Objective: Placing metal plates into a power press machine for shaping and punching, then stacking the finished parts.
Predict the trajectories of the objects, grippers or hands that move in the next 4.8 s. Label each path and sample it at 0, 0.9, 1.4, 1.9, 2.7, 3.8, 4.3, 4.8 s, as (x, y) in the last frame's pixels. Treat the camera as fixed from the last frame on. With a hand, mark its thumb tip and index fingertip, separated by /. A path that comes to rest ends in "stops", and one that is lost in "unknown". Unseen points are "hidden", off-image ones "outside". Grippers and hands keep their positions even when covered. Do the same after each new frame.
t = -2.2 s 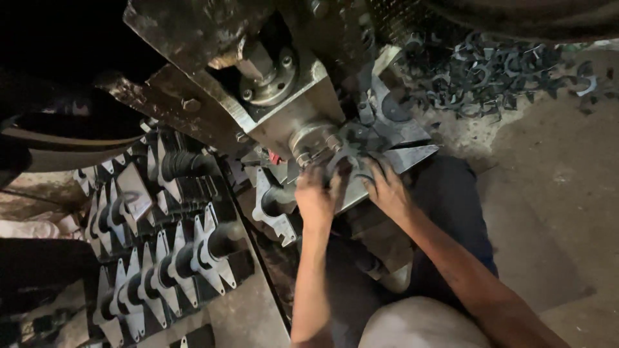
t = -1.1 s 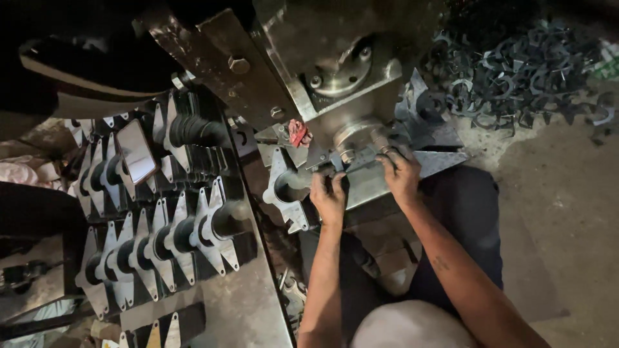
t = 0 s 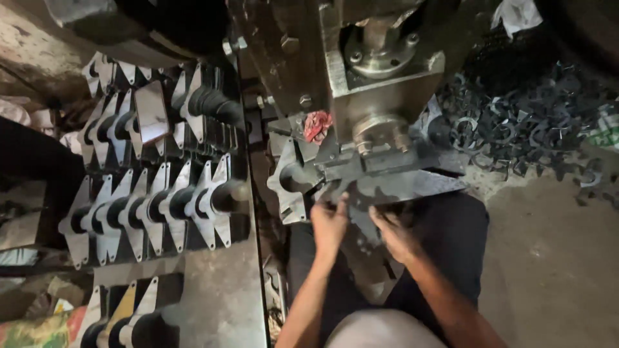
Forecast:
curved metal plate: (352, 196) (341, 182) (358, 175) (347, 190) (384, 159) (367, 163) (372, 157) (367, 155)
left hand: (342, 193)/(337, 193) (349, 212)/(350, 212) (355, 202)/(341, 185) (336, 186)/(335, 188) (365, 197)/(363, 193) (349, 188)/(339, 176) (349, 179)/(342, 177) (350, 178)/(344, 177)
right hand: (378, 208)/(373, 207) (363, 189)/(359, 200) (394, 182)/(376, 192) (385, 192)/(374, 190) (381, 188)/(374, 177) (385, 187)/(389, 169) (395, 168)/(396, 159) (395, 167)/(397, 159)

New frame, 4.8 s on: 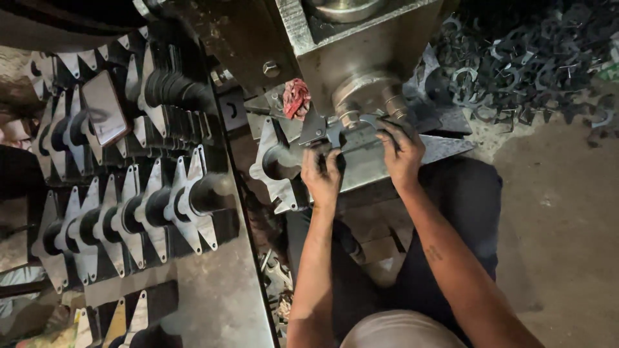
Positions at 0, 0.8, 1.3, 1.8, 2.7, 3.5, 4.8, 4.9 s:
curved metal plate: (348, 122) (377, 124) hidden hidden hidden hidden hidden hidden
curved metal plate: (260, 171) (259, 166) (270, 168) (331, 149) (327, 140) (325, 145) (379, 112) (380, 112)
left hand: (334, 149)/(328, 149) (248, 161)/(229, 169) (262, 161)/(251, 163) (331, 154)/(333, 163) (338, 169)/(338, 171) (337, 173)/(337, 172) (354, 158)/(352, 158) (356, 158)/(354, 157)
right hand: (381, 131)/(382, 121) (381, 135)/(385, 126) (379, 150)/(384, 168) (360, 163)/(353, 168) (351, 152)/(351, 163) (350, 145)/(348, 155) (369, 147)/(360, 140) (370, 147)/(360, 140)

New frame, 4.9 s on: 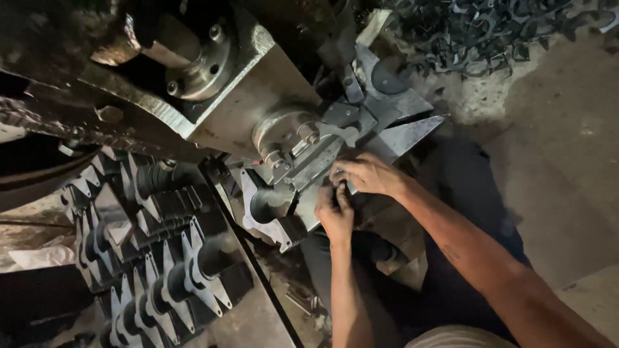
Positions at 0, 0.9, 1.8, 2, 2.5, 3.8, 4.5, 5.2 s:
curved metal plate: (343, 140) (328, 129) (319, 150) (319, 151) (352, 148) hidden hidden hidden
curved metal plate: (251, 217) (251, 217) (251, 217) (251, 217) (248, 218) (301, 182) (299, 182) (317, 159)
left hand: (339, 186)/(337, 185) (327, 160)/(322, 141) (308, 186)/(305, 184) (310, 186)/(306, 185) (289, 208)/(266, 206) (313, 197)/(316, 199) (315, 200)/(316, 200) (314, 187)/(303, 174)
right hand: (347, 173)/(334, 170) (354, 148)/(350, 130) (354, 154)/(349, 143) (354, 153)/(352, 143) (345, 157)/(349, 139) (329, 183)/(331, 191) (323, 183)/(324, 192) (347, 157)/(342, 159)

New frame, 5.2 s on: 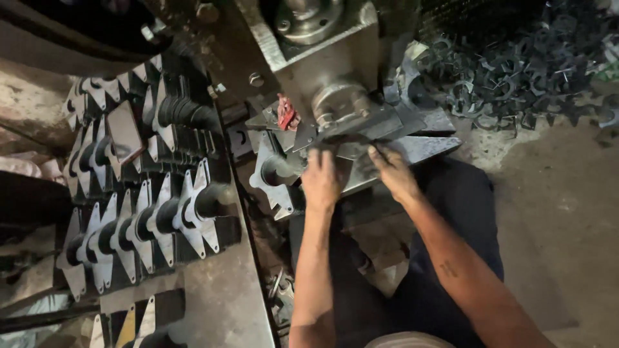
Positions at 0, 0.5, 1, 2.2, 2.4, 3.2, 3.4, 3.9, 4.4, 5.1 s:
curved metal plate: (343, 143) (360, 141) (366, 134) (338, 130) (342, 123) (349, 130) (374, 135) hidden hidden hidden
curved metal plate: (260, 180) (260, 180) (260, 180) (260, 180) (260, 180) (260, 180) (260, 180) (253, 182) (322, 173) (315, 156)
left hand: (333, 168)/(328, 153) (344, 171)/(342, 161) (347, 176)/(348, 174) (328, 159)/(316, 152) (324, 158)/(319, 155) (327, 161)/(319, 161) (302, 172)/(288, 165) (251, 178)/(237, 194) (321, 171)/(322, 181) (325, 177)/(326, 181)
right hand: (372, 148)/(364, 151) (356, 167)/(353, 164) (358, 164)/(351, 161) (373, 148)/(366, 130) (375, 138)/(371, 125) (372, 137)/(379, 125) (368, 140)/(375, 125) (412, 121)/(406, 137) (345, 187)/(341, 193) (341, 166)/(341, 180)

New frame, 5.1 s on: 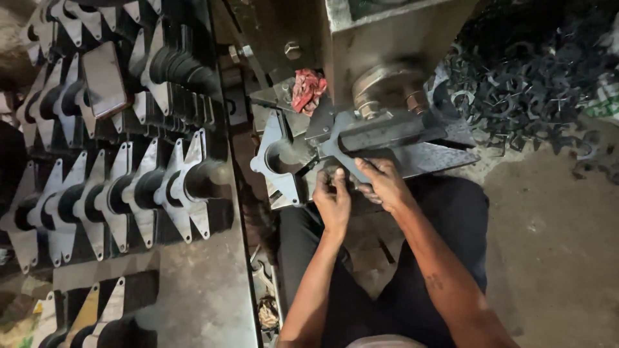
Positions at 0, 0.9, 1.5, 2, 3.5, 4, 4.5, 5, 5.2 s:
curved metal plate: (331, 146) (348, 157) (390, 120) (376, 134) (378, 118) (376, 123) (394, 134) hidden hidden
left hand: (339, 171)/(339, 175) (329, 147)/(331, 145) (353, 162)/(353, 161) (354, 167)/(351, 163) (346, 150)/(339, 147) (346, 151)/(338, 148) (260, 156)/(232, 157) (249, 151)/(237, 169) (256, 148)/(246, 163)
right hand: (358, 161)/(355, 176) (396, 151)/(381, 149) (374, 156)/(366, 148) (370, 152)/(371, 126) (407, 135)/(405, 123) (403, 137)/(403, 127) (384, 139)/(392, 130) (433, 126)/(429, 137) (361, 169)/(363, 189)

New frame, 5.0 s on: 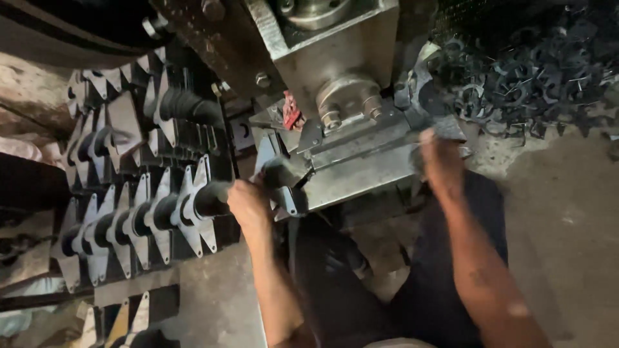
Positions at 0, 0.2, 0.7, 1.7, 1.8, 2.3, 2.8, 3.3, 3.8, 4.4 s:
curved metal plate: (266, 176) (269, 175) (271, 179) (340, 161) (337, 162) (334, 160) (333, 158) (332, 157) (334, 159) (347, 149)
left hand: (260, 173)/(251, 190) (264, 170)/(257, 183) (265, 172)/(253, 180) (306, 202)/(287, 190) (310, 202)/(287, 190) (317, 212)/(283, 189) (329, 209)/(313, 196) (359, 214)/(356, 205) (358, 212)/(356, 203) (344, 177)/(333, 160)
right hand: (427, 137)/(428, 148) (362, 182)/(367, 201) (350, 194)/(350, 203) (367, 173)/(364, 182) (364, 172)/(361, 183) (362, 172)/(360, 184) (357, 169)/(356, 180) (354, 167)/(353, 179) (354, 168)/(352, 179) (391, 141)/(368, 155)

